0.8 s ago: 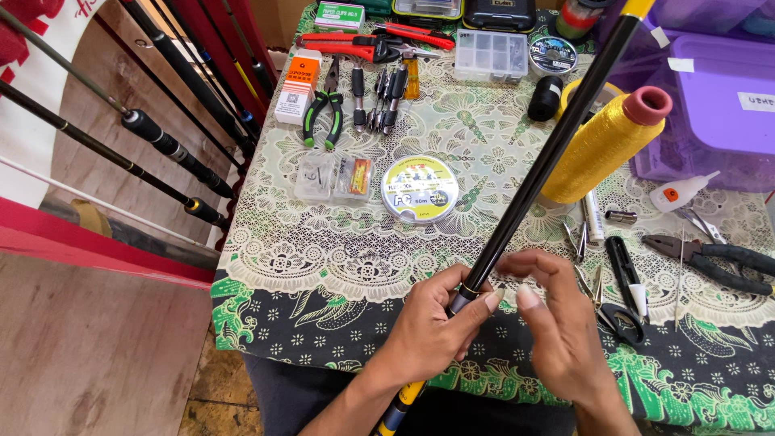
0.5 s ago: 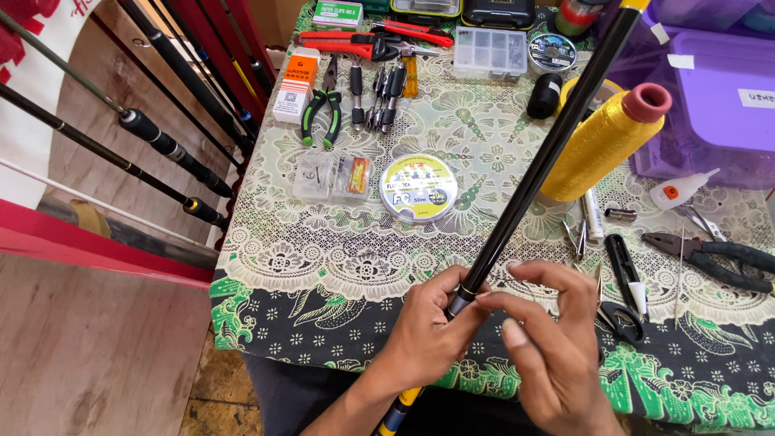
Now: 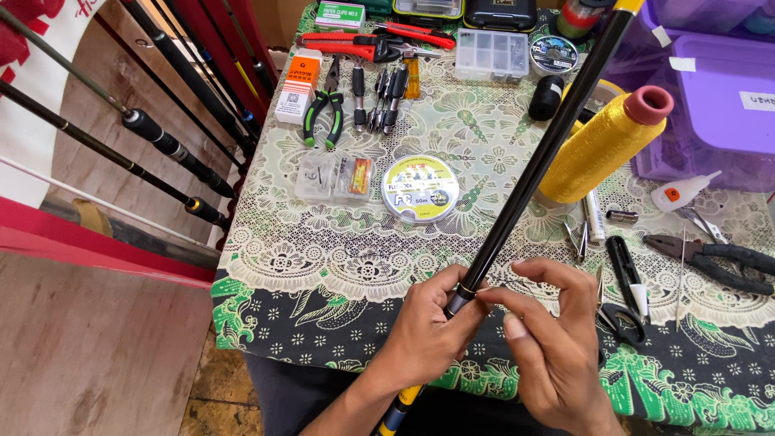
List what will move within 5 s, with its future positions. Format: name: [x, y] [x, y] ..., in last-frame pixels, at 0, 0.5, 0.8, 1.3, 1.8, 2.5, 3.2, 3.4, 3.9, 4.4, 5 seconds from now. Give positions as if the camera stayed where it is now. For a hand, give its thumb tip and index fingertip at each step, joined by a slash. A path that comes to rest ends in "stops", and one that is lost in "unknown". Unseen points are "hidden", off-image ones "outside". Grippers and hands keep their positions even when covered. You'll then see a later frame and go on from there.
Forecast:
black and yellow fishing rod: [513, 208] [512, 208] [490, 209] [422, 200] [400, 195] [403, 195] [402, 196] [402, 196] [403, 195] [401, 196] [417, 203]
thin needle-like stick: [681, 277] [681, 277] [681, 277] [686, 267] [621, 265] [503, 223] [500, 222] [499, 221] [512, 220] [482, 251] [434, 301]
left hand: [491, 296]/[482, 306] [490, 295]/[483, 303] [481, 296]/[475, 298] [432, 275]/[428, 280] [416, 267]/[409, 272] [413, 270]/[410, 273] [413, 271]/[410, 274] [413, 270]/[410, 273] [414, 269]/[409, 274] [412, 273]/[409, 275] [415, 288]/[410, 289]
right hand: [517, 319]/[487, 289] [516, 315]/[488, 287] [572, 303]/[563, 275] [679, 273]/[692, 290] [629, 280]/[630, 279] [487, 223]/[491, 224] [483, 220]/[487, 221] [482, 220]/[487, 221] [492, 217]/[497, 216] [477, 300]/[482, 295] [455, 310]/[465, 308]

